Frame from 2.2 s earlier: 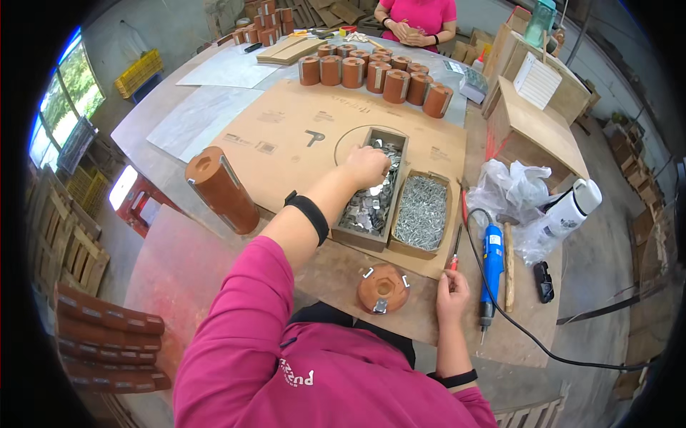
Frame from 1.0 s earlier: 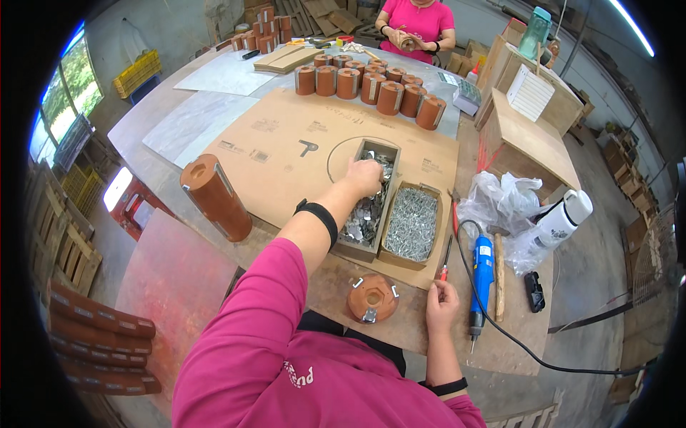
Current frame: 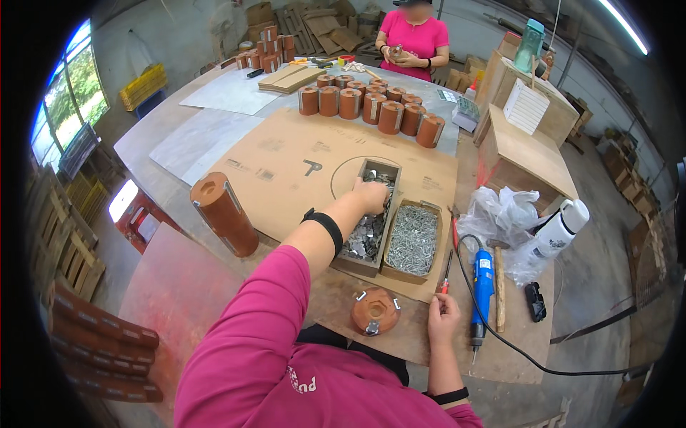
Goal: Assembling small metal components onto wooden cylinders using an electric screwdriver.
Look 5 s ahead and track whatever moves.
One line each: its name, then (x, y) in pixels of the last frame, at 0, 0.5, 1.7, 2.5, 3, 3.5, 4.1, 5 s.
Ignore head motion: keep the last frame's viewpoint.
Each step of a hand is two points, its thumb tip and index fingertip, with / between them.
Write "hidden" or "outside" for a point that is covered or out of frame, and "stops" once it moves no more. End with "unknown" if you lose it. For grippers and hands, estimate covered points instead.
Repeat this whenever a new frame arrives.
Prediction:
left hand: (378, 209)/(380, 207) (374, 206)/(377, 204) (233, 324)/(228, 319) (308, 325)/(309, 308) (316, 294)/(306, 291) (310, 312)/(305, 309) (319, 291)/(310, 291) (372, 337)/(380, 311)
right hand: (435, 300)/(437, 298) (434, 299)/(435, 298) (439, 299)/(441, 294) (423, 314)/(424, 311) (410, 420)/(416, 416) (384, 414)/(387, 415) (407, 383)/(408, 384) (470, 304)/(491, 287)

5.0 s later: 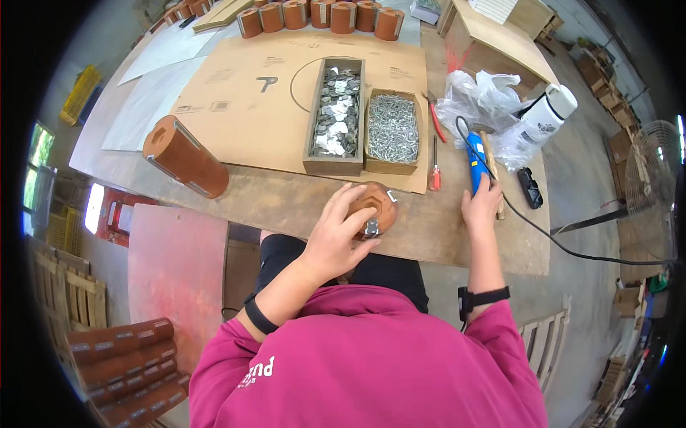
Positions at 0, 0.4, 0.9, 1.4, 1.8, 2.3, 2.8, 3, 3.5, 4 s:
blue electric screwdriver: (478, 171) (470, 195) (466, 197) (466, 197) (466, 197) (466, 196) (467, 198) (467, 197) (481, 190) (522, 225)
small silver screw: hidden hidden hidden hidden hidden hidden hidden hidden (374, 161) (368, 251)
left hand: (375, 242)/(377, 211) (374, 239)/(375, 211) (373, 241)/(374, 220) (372, 240)/(373, 220) (370, 240)/(371, 220) (382, 167)/(380, 142) (383, 147)/(386, 142) (398, 144)/(390, 135) (367, 171)/(370, 161) (363, 253)/(368, 241)
right hand: (466, 194)/(485, 175) (460, 194)/(466, 189) (461, 197)/(465, 191) (461, 197)/(464, 191) (461, 197)/(465, 191) (461, 196)/(463, 191) (460, 196)/(463, 192) (461, 196)/(463, 192) (469, 196)/(475, 180) (553, 234)/(561, 159)

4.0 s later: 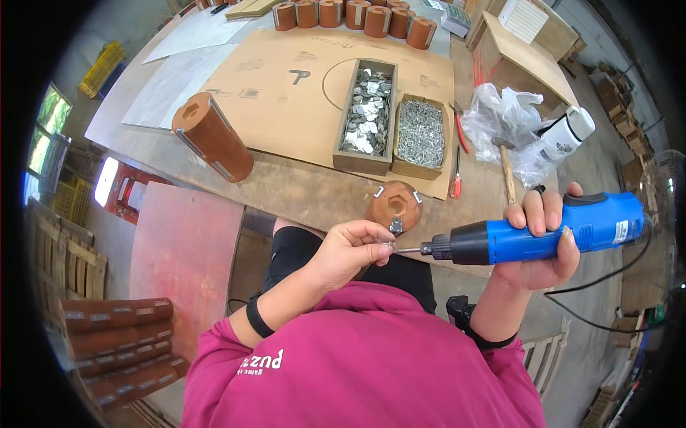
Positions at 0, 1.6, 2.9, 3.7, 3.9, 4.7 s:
blue electric screwdriver: (541, 232) (529, 200) (497, 162) (502, 170) (514, 179) (540, 198)
small silver screw: (390, 249) (397, 222) hidden hidden hidden hidden
left hand: (385, 251)/(390, 240) (387, 231)/(406, 217) (403, 241)/(399, 216) (401, 238)/(397, 217) stops
right hand: (568, 242)/(578, 175) (467, 199)/(507, 135) (424, 181)/(451, 129) (427, 188)/(453, 133) (444, 190)/(473, 140) (518, 189)/(536, 162)

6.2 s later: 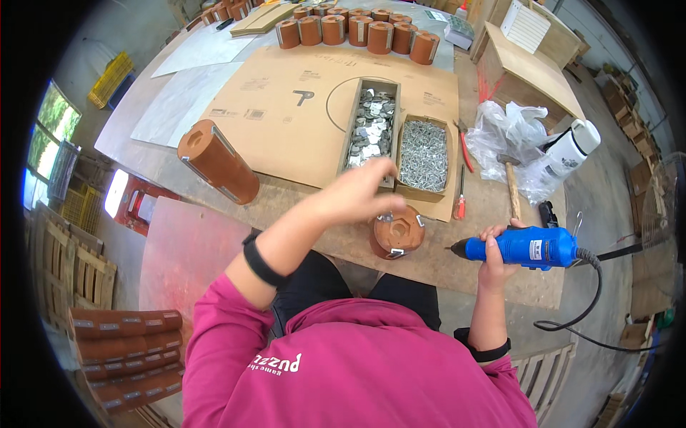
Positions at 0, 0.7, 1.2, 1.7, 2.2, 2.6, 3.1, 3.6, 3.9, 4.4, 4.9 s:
blue electric screwdriver: (519, 247) (518, 249) (521, 245) (519, 244) (518, 244) (519, 239) (509, 239) (513, 232) (542, 231) (541, 266) (539, 272)
small metal plate: hidden (372, 144) (383, 188) (396, 247) (396, 251) stops
small silver screw: hidden hidden hidden hidden hidden hidden hidden hidden (397, 199) (393, 249) (396, 256)
left hand: (400, 208)/(394, 182) (370, 155)/(366, 152) (393, 246)/(401, 236) (395, 259)/(397, 237) (395, 259)/(396, 242) (415, 222)/(411, 184) (413, 177)/(413, 167) (427, 162)/(424, 158) (394, 196)/(404, 198) (384, 251)/(392, 243) (388, 252)/(394, 258)
right hand: (488, 237)/(515, 219) (489, 239)/(514, 221) (500, 235)/(520, 219) (496, 233)/(519, 219) (493, 233)/(517, 218) (491, 230)/(516, 216) (475, 232)/(503, 217) (480, 226)/(507, 211) (521, 224)/(543, 199) (550, 276)/(576, 206) (539, 284)/(573, 203)

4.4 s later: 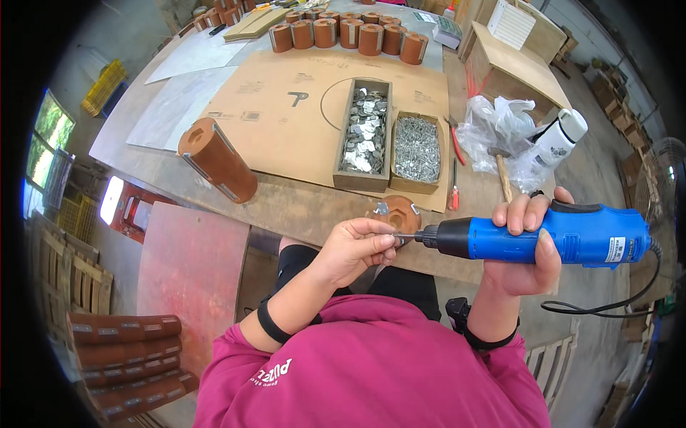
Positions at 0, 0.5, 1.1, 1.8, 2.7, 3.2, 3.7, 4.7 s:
short brown wooden cylinder with metal brackets: (396, 217) (396, 217) (399, 215) (397, 217) (396, 218) (396, 217) (397, 218) (380, 216)
blue electric screwdriver: (538, 238) (537, 241) (537, 198) (511, 190) (481, 161) (491, 176) (503, 174) (506, 224)
small metal plate: (381, 209) (381, 209) hidden hidden (385, 210) (385, 208) (383, 208) (392, 199)
left hand: (385, 238)/(392, 230) (388, 238)/(395, 245) (394, 241)/(407, 228) (393, 247)/(403, 229) (405, 247)/(398, 225) (404, 247)/(397, 226) (403, 249)/(396, 224) (360, 233)/(375, 211)
right hand: (547, 246)/(565, 180) (537, 252)/(562, 176) (478, 210)/(503, 145) (428, 205)/(455, 153) (406, 198)/(426, 148) (409, 206)/(431, 157) (439, 197)/(459, 146) (470, 221)/(496, 199)

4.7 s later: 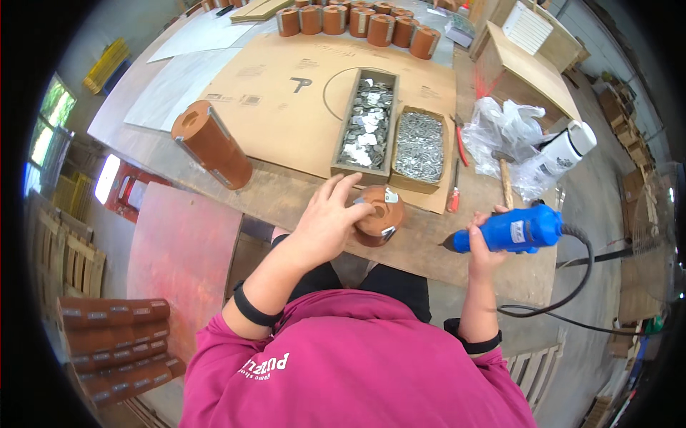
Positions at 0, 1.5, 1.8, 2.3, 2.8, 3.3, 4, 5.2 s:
short brown wooden cylinder with metal brackets: (377, 215) (396, 208) (396, 208) (396, 208) (398, 207) (393, 206) stops
small metal plate: (391, 197) (413, 204) (413, 204) (413, 204) (414, 203) (408, 201) stops
small metal plate: hidden hidden (386, 154) (391, 224) stops
left hand: (356, 230)/(372, 208) (360, 158)/(359, 151) (381, 156)/(389, 150) (383, 217)/(395, 214) (393, 230)/(396, 209) (391, 235)/(392, 211) (388, 234)/(390, 215) (416, 161)/(412, 154)
right hand: (469, 226)/(497, 206) (491, 229)/(514, 216) unknown

